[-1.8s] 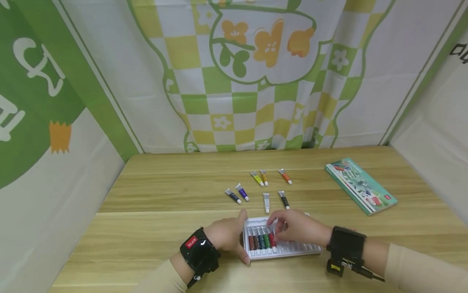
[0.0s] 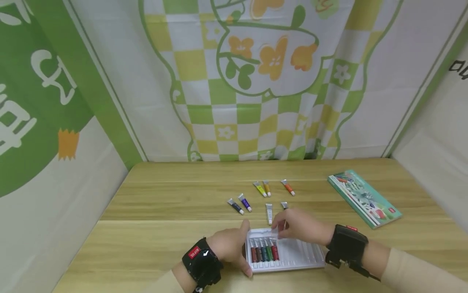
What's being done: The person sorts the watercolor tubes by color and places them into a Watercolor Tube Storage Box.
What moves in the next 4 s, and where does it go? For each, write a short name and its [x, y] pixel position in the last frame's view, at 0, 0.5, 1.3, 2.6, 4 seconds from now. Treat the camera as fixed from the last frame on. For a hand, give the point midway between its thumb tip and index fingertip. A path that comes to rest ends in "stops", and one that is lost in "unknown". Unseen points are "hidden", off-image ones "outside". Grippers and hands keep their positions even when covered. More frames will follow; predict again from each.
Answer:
orange paint tube: [288, 187] [288, 187] [288, 188] [285, 199] [284, 247]
right hand: [268, 232] [276, 188] [277, 182] [274, 189] [274, 234]

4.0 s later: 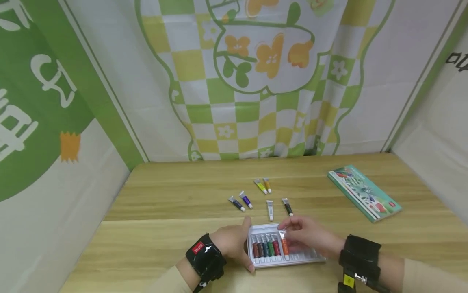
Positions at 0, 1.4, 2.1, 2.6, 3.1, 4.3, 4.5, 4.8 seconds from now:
right hand: [274, 230] [273, 246] [273, 241] [279, 202] [275, 200] [273, 198] [273, 200] [275, 204]

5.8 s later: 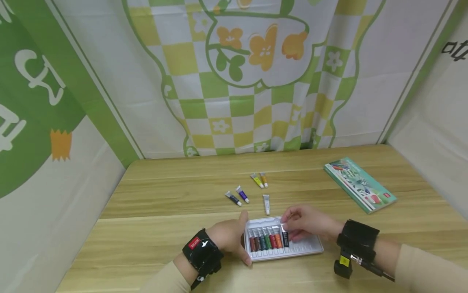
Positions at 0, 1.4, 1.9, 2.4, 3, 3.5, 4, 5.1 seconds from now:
dark blue paint tube: [233, 199] [233, 199] [233, 199] [233, 199] [234, 200] [234, 200] [224, 202] [285, 213]
left hand: [244, 235] [244, 236] [244, 239] [243, 241] [237, 206] [226, 195] [225, 192] [274, 198]
right hand: [275, 224] [282, 226] [298, 229] stops

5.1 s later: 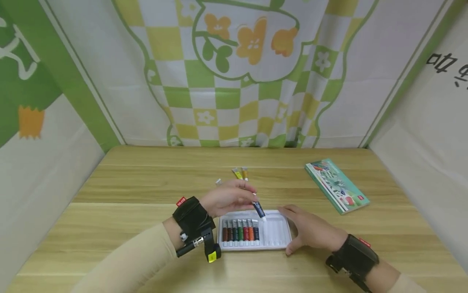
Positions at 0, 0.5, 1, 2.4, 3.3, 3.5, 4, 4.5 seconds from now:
dark blue paint tube: [259, 209] [267, 220] [261, 228] [261, 229] [261, 234] stops
left hand: [250, 194] [260, 204] [256, 212] [257, 232] [251, 225] [244, 211] [214, 176] [218, 183]

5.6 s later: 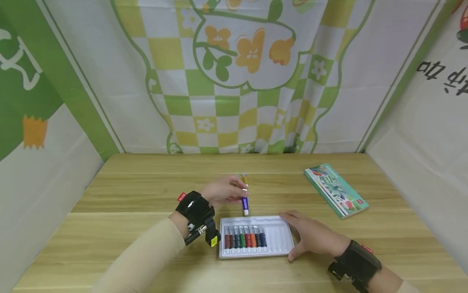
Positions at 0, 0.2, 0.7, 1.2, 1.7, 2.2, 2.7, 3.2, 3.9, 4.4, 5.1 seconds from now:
purple paint tube: [245, 203] [260, 211] [271, 224] [269, 237] stops
left hand: [241, 191] [253, 196] [265, 209] [265, 223] [264, 231] [264, 238] [257, 231] [226, 178] [231, 174] unknown

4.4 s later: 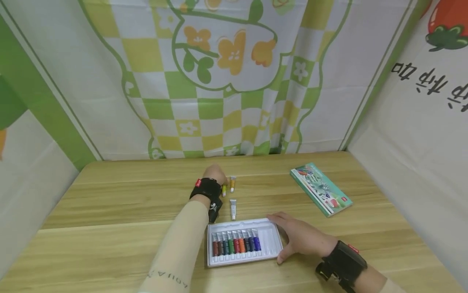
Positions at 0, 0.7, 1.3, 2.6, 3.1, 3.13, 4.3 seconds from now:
lemon yellow paint tube: [225, 188] [223, 189] [244, 206] [263, 240] stops

